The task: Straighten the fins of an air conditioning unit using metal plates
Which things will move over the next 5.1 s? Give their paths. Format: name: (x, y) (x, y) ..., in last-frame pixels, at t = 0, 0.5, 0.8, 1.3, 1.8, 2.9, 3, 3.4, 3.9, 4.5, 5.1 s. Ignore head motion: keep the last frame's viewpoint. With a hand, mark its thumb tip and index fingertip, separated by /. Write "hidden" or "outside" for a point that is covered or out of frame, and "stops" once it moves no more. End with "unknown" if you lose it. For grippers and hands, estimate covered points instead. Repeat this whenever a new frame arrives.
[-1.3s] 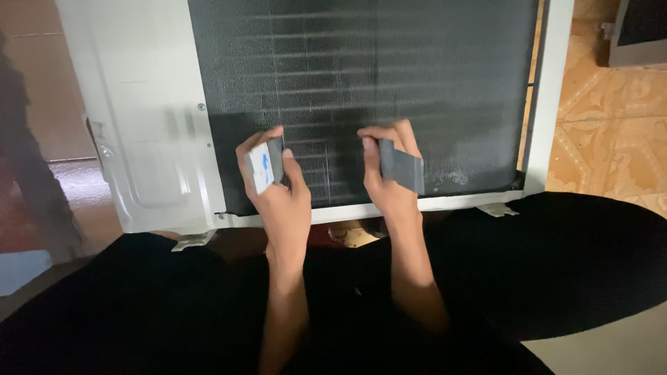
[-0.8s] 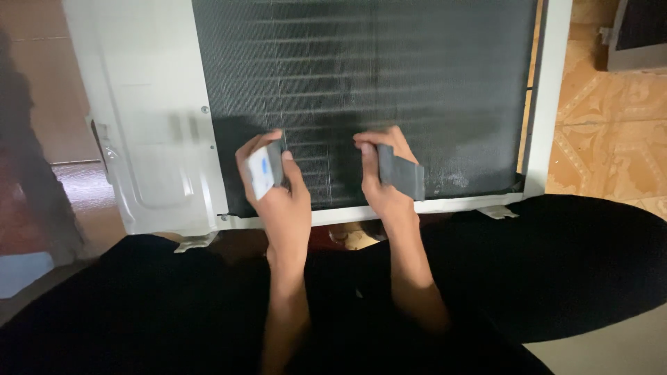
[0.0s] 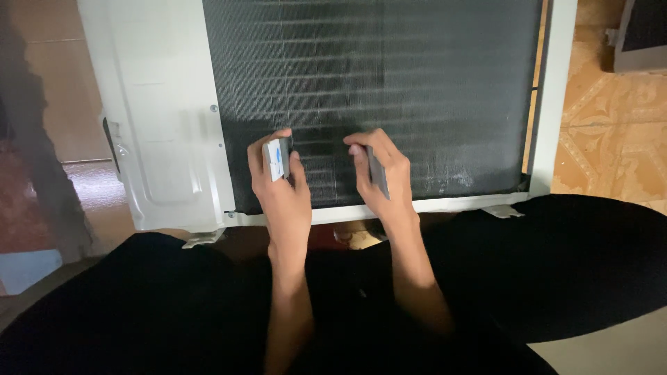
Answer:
metal plate with white and blue end: (277, 158) (282, 156) (276, 155) (271, 162) (269, 157) (263, 157) (262, 157) (246, 166) (251, 155) (247, 158) (242, 161)
dark gray metal plate: (378, 172) (390, 164) (388, 168) (392, 180) (373, 179) (368, 179) (367, 178) (379, 186) (364, 177) (363, 182) (356, 187)
left hand: (292, 151)/(290, 131) (296, 151)/(288, 128) (292, 156)/(289, 128) (291, 156)/(285, 131) (284, 157)/(281, 131) (277, 153)/(272, 130) (278, 153)/(271, 131) (270, 154)/(259, 135) (267, 153)/(263, 130) (267, 159)/(260, 136) (261, 156)/(252, 133)
right hand: (358, 142)/(344, 141) (350, 149)/(353, 137) (364, 147)/(353, 146) (365, 147)/(350, 156) (351, 149)/(343, 153) (347, 151)/(337, 152) (346, 151)/(336, 151) (350, 153)/(339, 157) (342, 152)/(332, 153) (338, 157)/(331, 157) (333, 158)/(322, 163)

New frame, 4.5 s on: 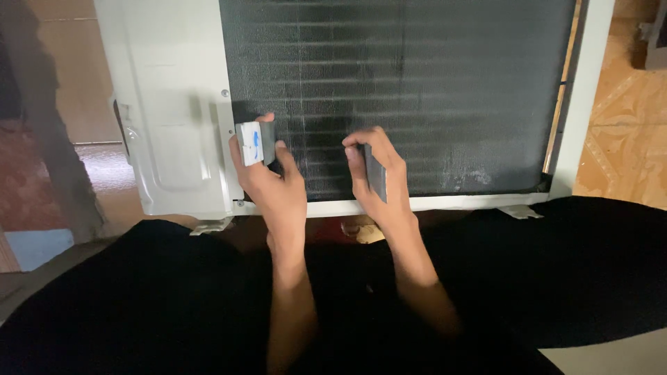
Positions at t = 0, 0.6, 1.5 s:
metal plate with white and blue end: (256, 143) (251, 146) (243, 156)
dark gray metal plate: (376, 173) (369, 177) (350, 176)
left hand: (277, 144)/(271, 120) (271, 141)/(263, 117) (268, 163)/(242, 138)
right hand: (351, 145)/(344, 145) (346, 146)/(334, 151) (337, 154)/(326, 154)

